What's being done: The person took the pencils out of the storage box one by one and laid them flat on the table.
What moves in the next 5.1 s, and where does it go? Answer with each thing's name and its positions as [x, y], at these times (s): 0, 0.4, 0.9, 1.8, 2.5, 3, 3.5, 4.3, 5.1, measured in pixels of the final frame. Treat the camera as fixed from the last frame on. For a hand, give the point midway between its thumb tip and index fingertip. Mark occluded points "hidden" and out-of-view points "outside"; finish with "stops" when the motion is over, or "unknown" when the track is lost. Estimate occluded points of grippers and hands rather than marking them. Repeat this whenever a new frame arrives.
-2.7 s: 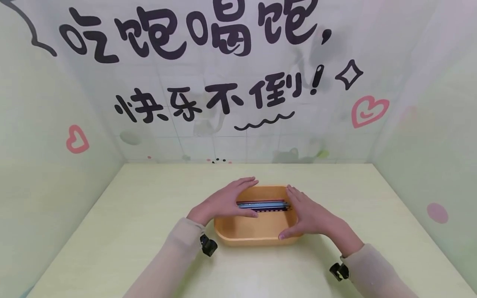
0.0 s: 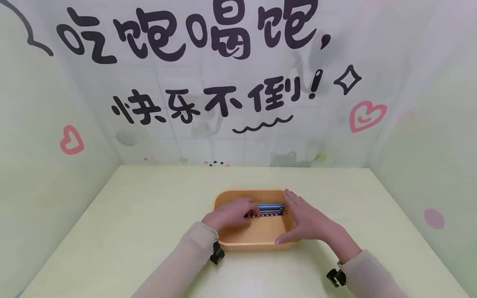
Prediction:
dark blue pencil with pale dots: [258, 215] [255, 219] [257, 224] [253, 208] [200, 181] [178, 195] [177, 205] stops
left hand: [250, 218] [246, 222] [243, 222] [240, 209] [189, 184] [168, 195] [165, 201] [180, 196] [230, 204]

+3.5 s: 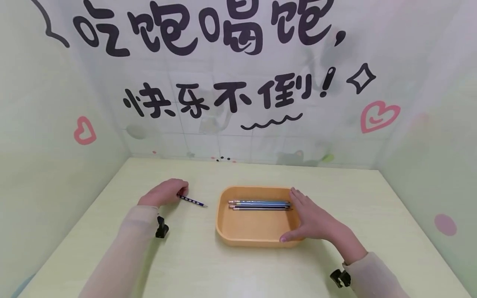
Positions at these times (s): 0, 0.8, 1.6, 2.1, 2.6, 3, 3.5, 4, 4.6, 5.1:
gray-green pencil: hidden hidden [263, 216] [263, 216] [263, 216] [263, 217] [261, 221] [260, 210] [218, 189] [177, 199]
left hand: [172, 195] [187, 190] [236, 200] [254, 216] [256, 219] [252, 218] [248, 220] [247, 209] [211, 190] [165, 200]

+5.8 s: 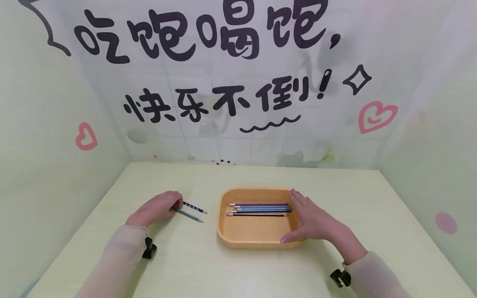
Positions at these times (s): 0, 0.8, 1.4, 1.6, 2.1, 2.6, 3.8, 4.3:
left hand: [170, 208] [174, 206] [205, 198] [219, 199] [243, 209] [248, 217] stops

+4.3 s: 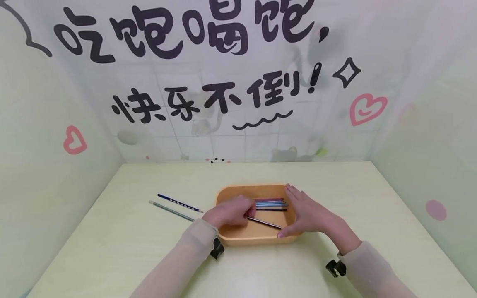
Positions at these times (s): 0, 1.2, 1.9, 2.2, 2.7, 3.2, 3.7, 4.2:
black striped pencil: [255, 220] [246, 194] [206, 186] [192, 189] [177, 203] [167, 213] [167, 218] [168, 217]
left hand: [241, 217] [234, 196] [200, 186] [186, 190] [167, 203] [155, 212] stops

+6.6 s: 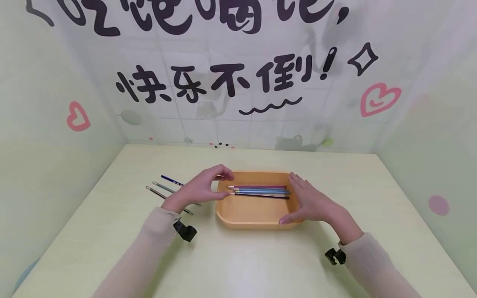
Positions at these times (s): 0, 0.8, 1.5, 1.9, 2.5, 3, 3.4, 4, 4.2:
dark navy pencil: [259, 196] [259, 196] [259, 200] [259, 206] [261, 200] [261, 186] [251, 176] [223, 169] [215, 170]
left hand: [225, 186] [248, 197] [242, 198] [242, 203] [243, 199] [245, 188] [237, 179] [212, 170] [203, 171]

